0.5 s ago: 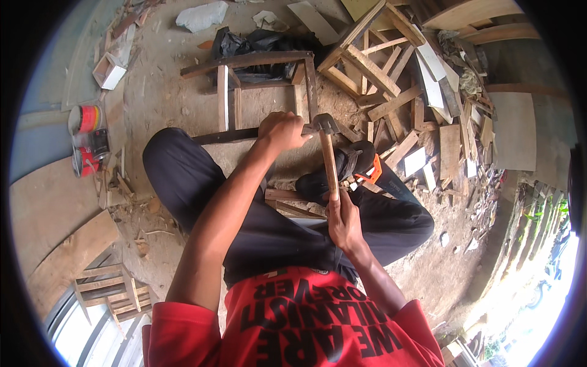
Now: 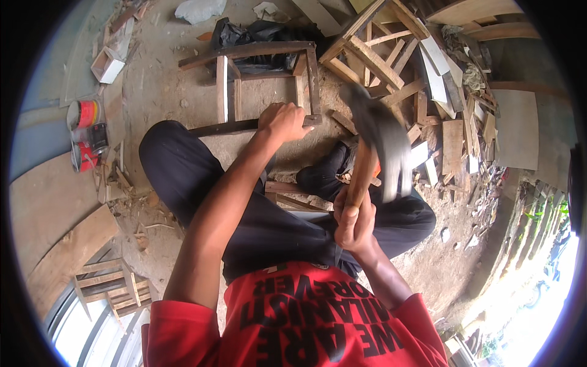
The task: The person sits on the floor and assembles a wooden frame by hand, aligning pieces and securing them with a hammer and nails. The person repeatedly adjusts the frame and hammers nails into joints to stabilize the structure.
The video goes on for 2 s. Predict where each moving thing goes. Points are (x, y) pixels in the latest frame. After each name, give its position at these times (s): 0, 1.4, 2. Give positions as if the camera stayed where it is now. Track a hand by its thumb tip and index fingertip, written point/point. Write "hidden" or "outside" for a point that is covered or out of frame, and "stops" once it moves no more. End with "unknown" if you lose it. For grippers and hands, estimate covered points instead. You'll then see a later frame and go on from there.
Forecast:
claw hammer with wooden handle: (369, 158) (332, 146) (341, 144)
right hand: (342, 195)/(339, 191) (341, 183)/(334, 197) (350, 180)/(341, 196)

